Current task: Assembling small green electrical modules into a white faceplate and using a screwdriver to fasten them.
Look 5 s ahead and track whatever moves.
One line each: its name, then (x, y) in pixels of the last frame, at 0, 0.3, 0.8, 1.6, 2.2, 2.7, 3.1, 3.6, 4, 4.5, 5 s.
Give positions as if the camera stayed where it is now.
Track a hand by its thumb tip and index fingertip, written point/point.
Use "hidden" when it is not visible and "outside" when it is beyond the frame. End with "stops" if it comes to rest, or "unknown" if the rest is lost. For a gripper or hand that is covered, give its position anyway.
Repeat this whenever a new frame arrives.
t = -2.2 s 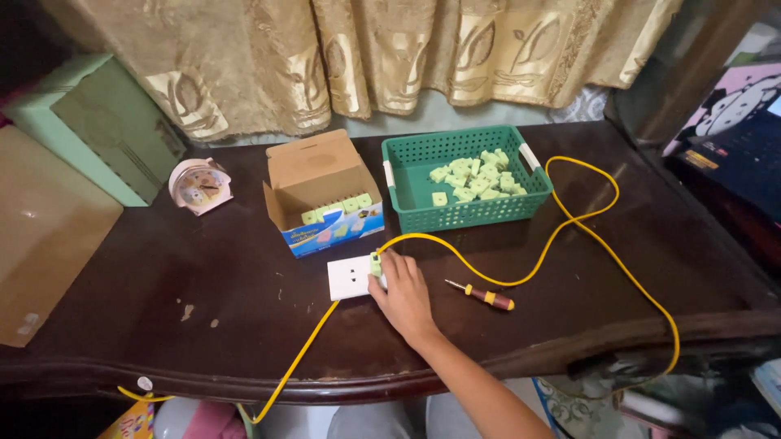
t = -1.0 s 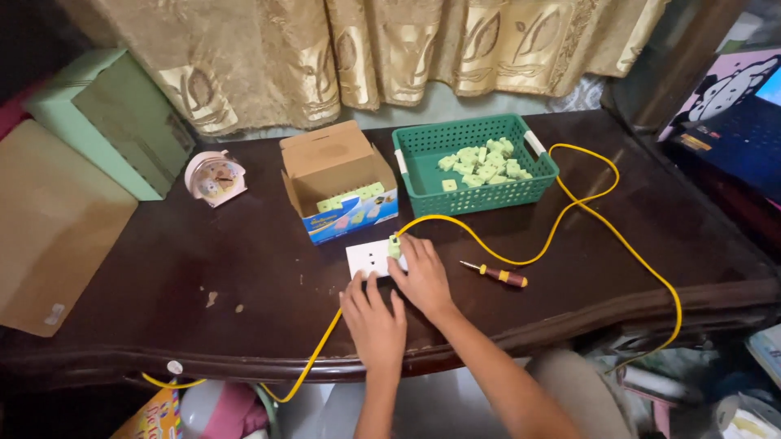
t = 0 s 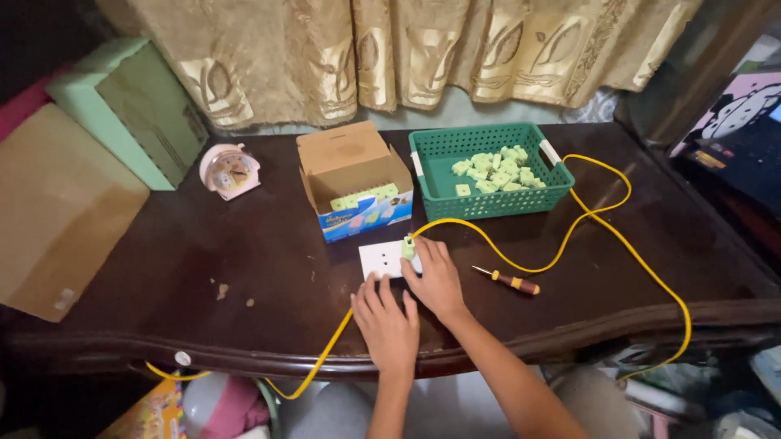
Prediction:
left hand: (403, 293)/(387, 277) (402, 292)/(386, 278) (406, 293)/(386, 276) (408, 292)/(384, 273) (406, 292)/(381, 271) (407, 275)/(378, 249) (412, 278)/(373, 252) (412, 280)/(374, 254) (410, 280)/(373, 254) (410, 273)/(372, 252) (406, 274)/(374, 253)

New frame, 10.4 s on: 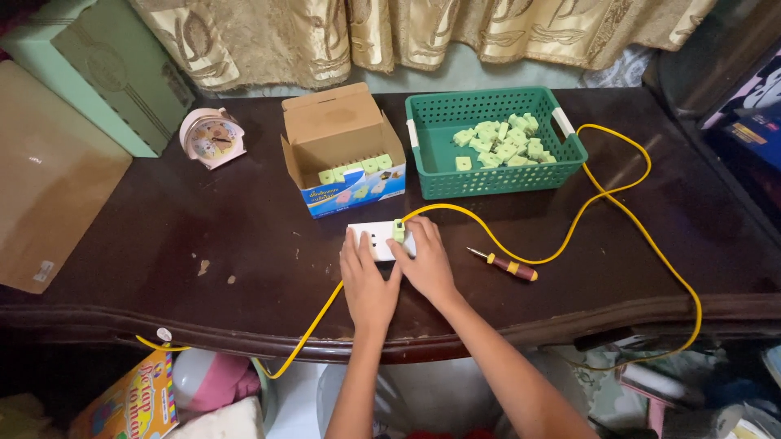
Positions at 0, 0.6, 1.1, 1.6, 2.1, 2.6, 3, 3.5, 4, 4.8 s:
green plug on yellow cable: (399, 230) (398, 231) (400, 231) (399, 230) (402, 211) (436, 239) (467, 254) (465, 263) stops
red and yellow screwdriver: (506, 266) (506, 266) (506, 266) (506, 266) (506, 266) (506, 266) (507, 262) (503, 234) (480, 241) (472, 242)
left hand: (399, 261)/(365, 234) (399, 262)/(364, 234) (400, 262)/(364, 234) (400, 262)/(364, 234) (406, 257)/(365, 234) (439, 267)/(428, 242) (464, 265)/(458, 248) (456, 273)/(459, 255) stops
right hand: (390, 242)/(402, 229) (390, 244)/(402, 230) (390, 243)/(403, 230) (391, 243)/(398, 221) (387, 224)/(400, 212) (429, 251)/(433, 240) (506, 273)/(515, 260) (501, 238)/(513, 219) (478, 234)/(483, 218) (467, 239)/(475, 218)

